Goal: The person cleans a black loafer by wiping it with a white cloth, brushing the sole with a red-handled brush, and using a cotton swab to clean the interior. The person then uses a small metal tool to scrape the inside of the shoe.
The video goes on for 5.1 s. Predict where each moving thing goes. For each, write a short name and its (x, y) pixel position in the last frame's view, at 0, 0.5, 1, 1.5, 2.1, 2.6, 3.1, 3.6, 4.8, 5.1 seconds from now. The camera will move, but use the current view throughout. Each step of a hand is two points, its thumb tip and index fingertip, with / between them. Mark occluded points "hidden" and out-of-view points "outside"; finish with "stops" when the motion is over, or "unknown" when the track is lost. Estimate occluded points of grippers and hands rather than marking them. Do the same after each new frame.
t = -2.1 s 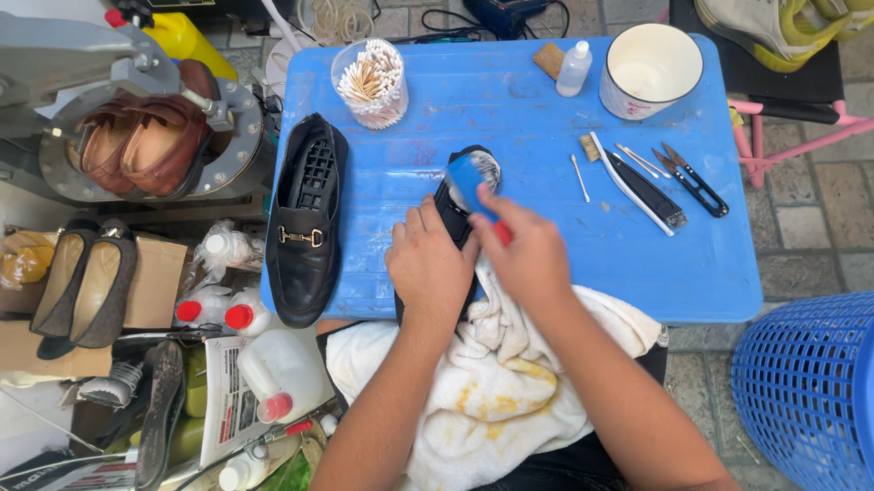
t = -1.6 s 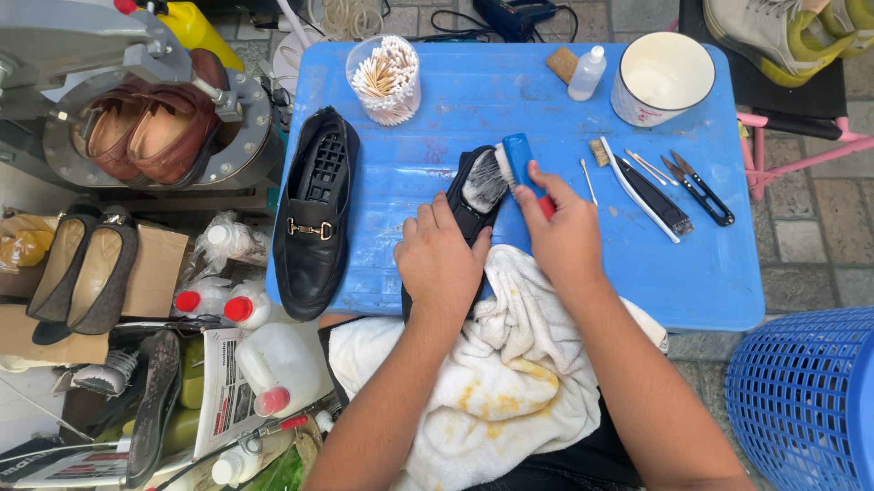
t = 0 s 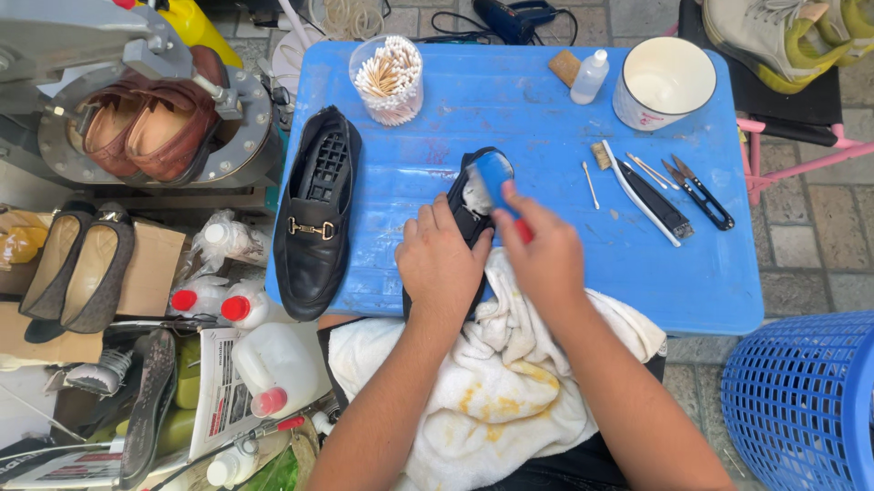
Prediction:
blue brush with red handle: (503, 191) (506, 194) (522, 179) (492, 204) (496, 206) (498, 213) (526, 190) (503, 207) (498, 218) (493, 223)
right hand: (495, 212)/(505, 185) (496, 212)/(508, 186) (518, 204)/(529, 183) (491, 231)/(500, 202) (492, 230)/(500, 202) (491, 233)/(501, 201) (520, 209)/(533, 187) (503, 231)/(510, 204) (495, 241)/(504, 213) (486, 239)/(494, 207)

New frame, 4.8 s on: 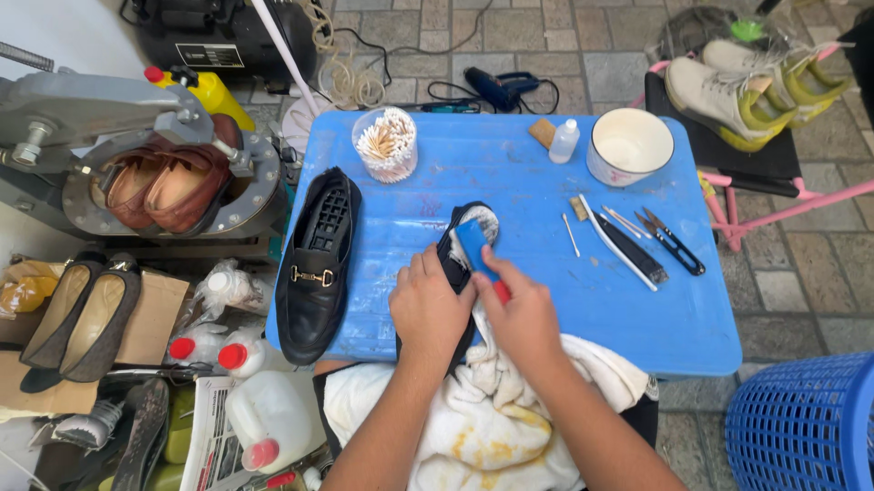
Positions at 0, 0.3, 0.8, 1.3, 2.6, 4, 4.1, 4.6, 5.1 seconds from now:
black loafer: (453, 267) (452, 266) (453, 268) (455, 267) (442, 262) (418, 279) stops
blue brush with red handle: (481, 256) (473, 261) (496, 237) (495, 243) (543, 231) (493, 244) stops
stained white cloth: (485, 409) (485, 409) (485, 409) (485, 409) (485, 409) (464, 381) stops
left hand: (477, 280)/(432, 248) (476, 280)/(434, 244) (476, 282)/(432, 246) (477, 277)/(434, 247) (462, 280)/(422, 228) (421, 297)/(408, 223) (425, 296)/(408, 223) (445, 289)/(410, 220) (441, 281)/(411, 218)
right hand: (479, 278)/(487, 252) (468, 276)/(475, 246) (499, 255)/(511, 234) (495, 261)/(505, 238) (533, 249)/(554, 231) (452, 295)/(437, 254) (460, 299)/(437, 258) (474, 311)/(444, 284) (452, 309)/(441, 258)

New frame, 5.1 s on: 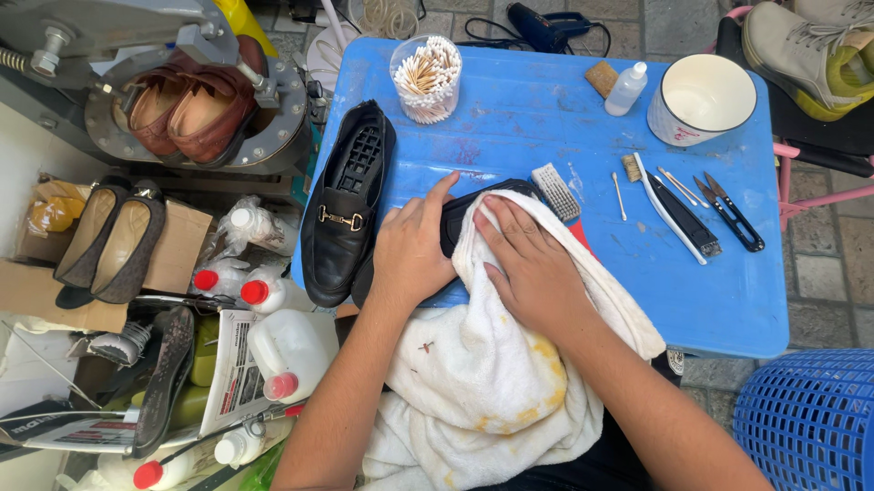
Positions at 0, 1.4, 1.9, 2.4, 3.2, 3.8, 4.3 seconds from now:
black loafer: (451, 232) (463, 222) (456, 234) (440, 250) stops
stained white cloth: (498, 348) (502, 371) (505, 381) (520, 366) (525, 352) (520, 353) (512, 353)
left hand: (478, 241)/(453, 170) (476, 257)/(459, 185) (475, 254)/(456, 190) (514, 295)/(505, 270) (493, 261)/(519, 255) (501, 254)/(524, 253) (508, 301)/(500, 259)
right hand: (488, 271)/(481, 216) (485, 265)/(480, 249) (519, 295)/(526, 267) (525, 235)/(524, 226) (493, 218)/(505, 206) (496, 215)/(503, 205) (491, 208)/(499, 197)

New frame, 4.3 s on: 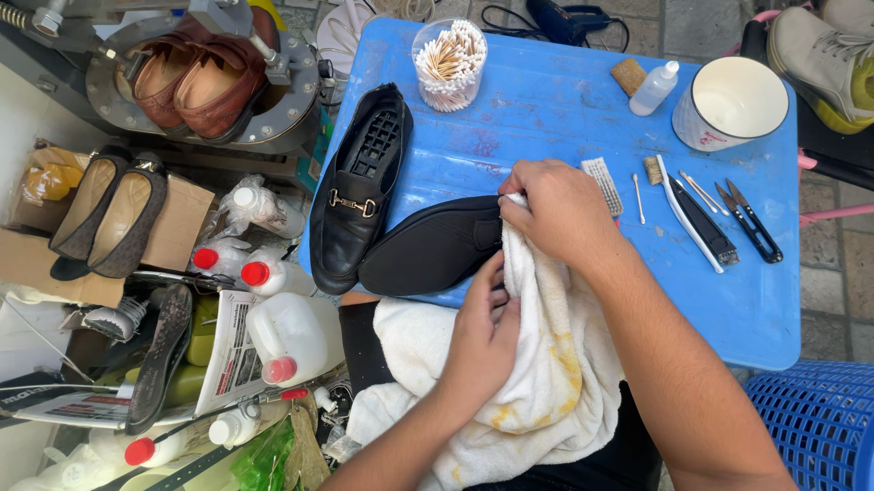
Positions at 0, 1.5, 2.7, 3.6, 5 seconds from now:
black loafer: (444, 243) (445, 244) (443, 243) (439, 243) (498, 250)
stained white cloth: (519, 355) (518, 360) (517, 361) (515, 361) (539, 376)
left hand: (516, 301)/(509, 257) (521, 305)/(505, 253) (511, 304)/(501, 253) (511, 303)/(497, 253) (498, 269)/(489, 232)
right hand: (504, 204)/(512, 194) (504, 205)/(515, 196) (500, 201)/(516, 195) (501, 199)/(516, 197) (677, 210)/(686, 203)

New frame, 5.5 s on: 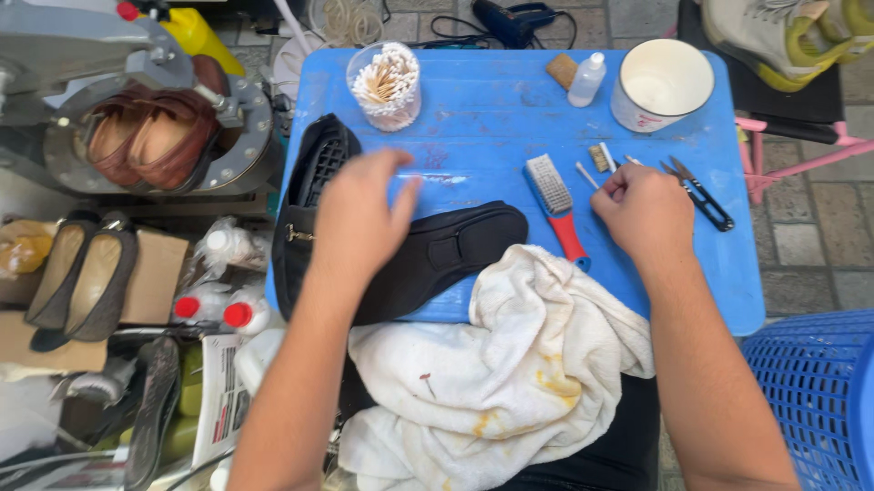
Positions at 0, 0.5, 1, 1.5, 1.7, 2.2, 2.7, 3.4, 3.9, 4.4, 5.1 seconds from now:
black loafer: (423, 256) (423, 256) (423, 256) (423, 256) (423, 256) (423, 256) (437, 242) (419, 251) (412, 255) (411, 257) (401, 256)
stained white cloth: (498, 368) (498, 368) (498, 368) (498, 368) (506, 364) (510, 393) (482, 399) stops
cotton swab: (587, 176) (614, 168) stops
cotton swab: hidden hidden (392, 69) (603, 116) (662, 74) (646, 87) (655, 88) (517, 204) (514, 215) (503, 226) (478, 219)
left hand: (415, 181)/(403, 163) (348, 84)/(340, 70) (387, 75)/(381, 60) (560, 204)/(542, 179) (557, 307)/(546, 282) (565, 340)/(564, 324) (476, 269)/(462, 200) (471, 268)/(457, 200) (473, 262)/(453, 202) stops
right hand: (600, 199)/(610, 195) (618, 167)/(623, 153) (528, 164)/(534, 128) (584, 117)/(588, 105) (663, 74)/(659, 70) (637, 101)/(643, 93) (661, 87)/(662, 80) (526, 215)/(533, 216) (519, 223)/(517, 215) (509, 233)/(508, 222) (485, 229)/(486, 221)

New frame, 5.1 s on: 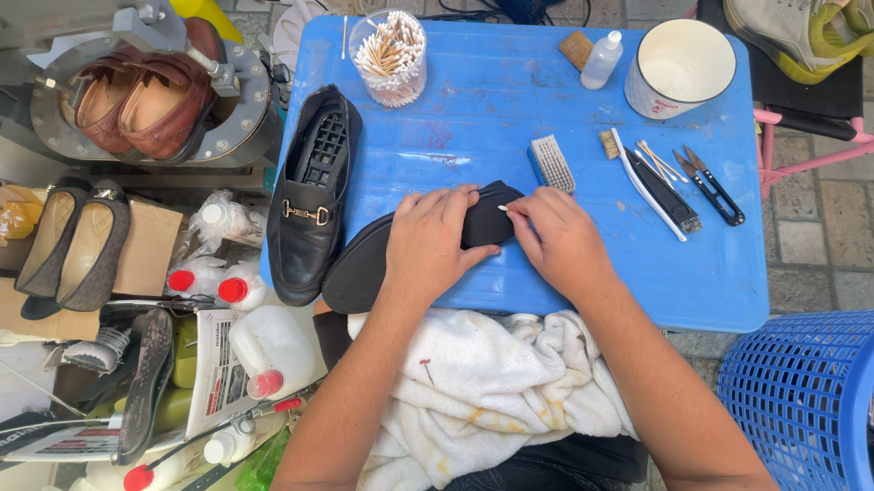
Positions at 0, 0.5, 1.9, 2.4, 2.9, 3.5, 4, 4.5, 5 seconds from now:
black loafer: (426, 243) (426, 244) (427, 243) (428, 243) (427, 245) (434, 260) (447, 271) (440, 280) (440, 282)
cotton swab: (507, 209) (517, 211) (501, 210) (512, 214) hidden hidden (613, 209) stops
left hand: (496, 255)/(475, 192) (496, 255)/(473, 192) (498, 255)/(476, 194) (498, 254)/(475, 193) (494, 254)/(476, 188) (484, 273)/(469, 197) (475, 288)/(470, 211) (466, 268)/(465, 214) (480, 263)/(478, 199)
right hand: (514, 219)/(515, 211) (524, 221)/(527, 216) (508, 219)/(512, 213) (519, 225)/(521, 217) (569, 216)/(579, 219) (540, 215)/(554, 187) (520, 208)/(521, 197) (521, 203)/(512, 198) (520, 209)/(499, 206)

